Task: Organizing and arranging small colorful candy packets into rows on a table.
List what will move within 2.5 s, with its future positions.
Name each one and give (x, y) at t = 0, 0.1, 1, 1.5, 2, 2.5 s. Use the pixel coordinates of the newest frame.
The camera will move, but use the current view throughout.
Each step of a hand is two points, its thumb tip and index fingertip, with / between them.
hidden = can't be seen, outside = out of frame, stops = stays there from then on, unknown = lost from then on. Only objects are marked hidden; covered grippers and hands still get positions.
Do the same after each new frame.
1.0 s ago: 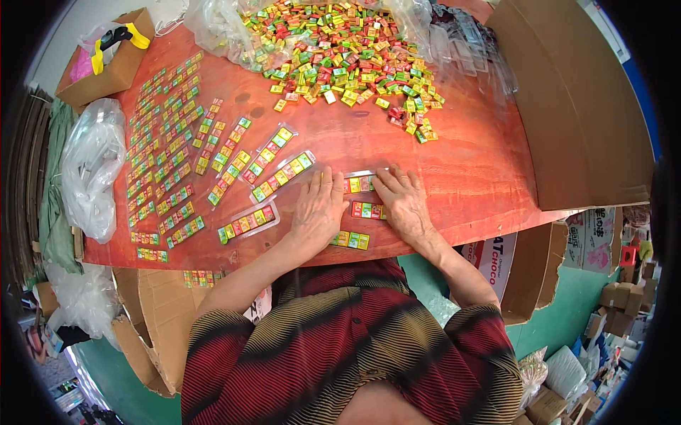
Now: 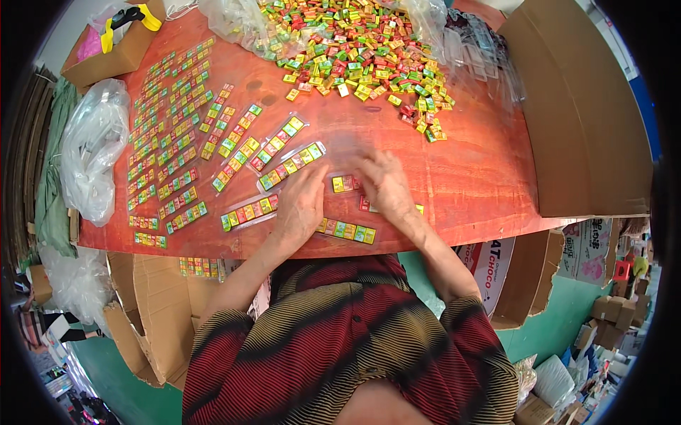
clear strip pack of colorful candies: (360, 183) (359, 181) (407, 159) (382, 205) (387, 198) (401, 175)
left hand: (326, 188)/(326, 167) (334, 194)/(332, 172) (340, 204)/(343, 184) (371, 217)/(371, 212) (380, 192)/(377, 190) (409, 160)/(401, 165)
right hand: (361, 178)/(354, 167) (373, 173)/(365, 161) (423, 158)/(425, 160) (395, 201)/(399, 192) (394, 193)/(401, 190) (406, 166)/(411, 166)

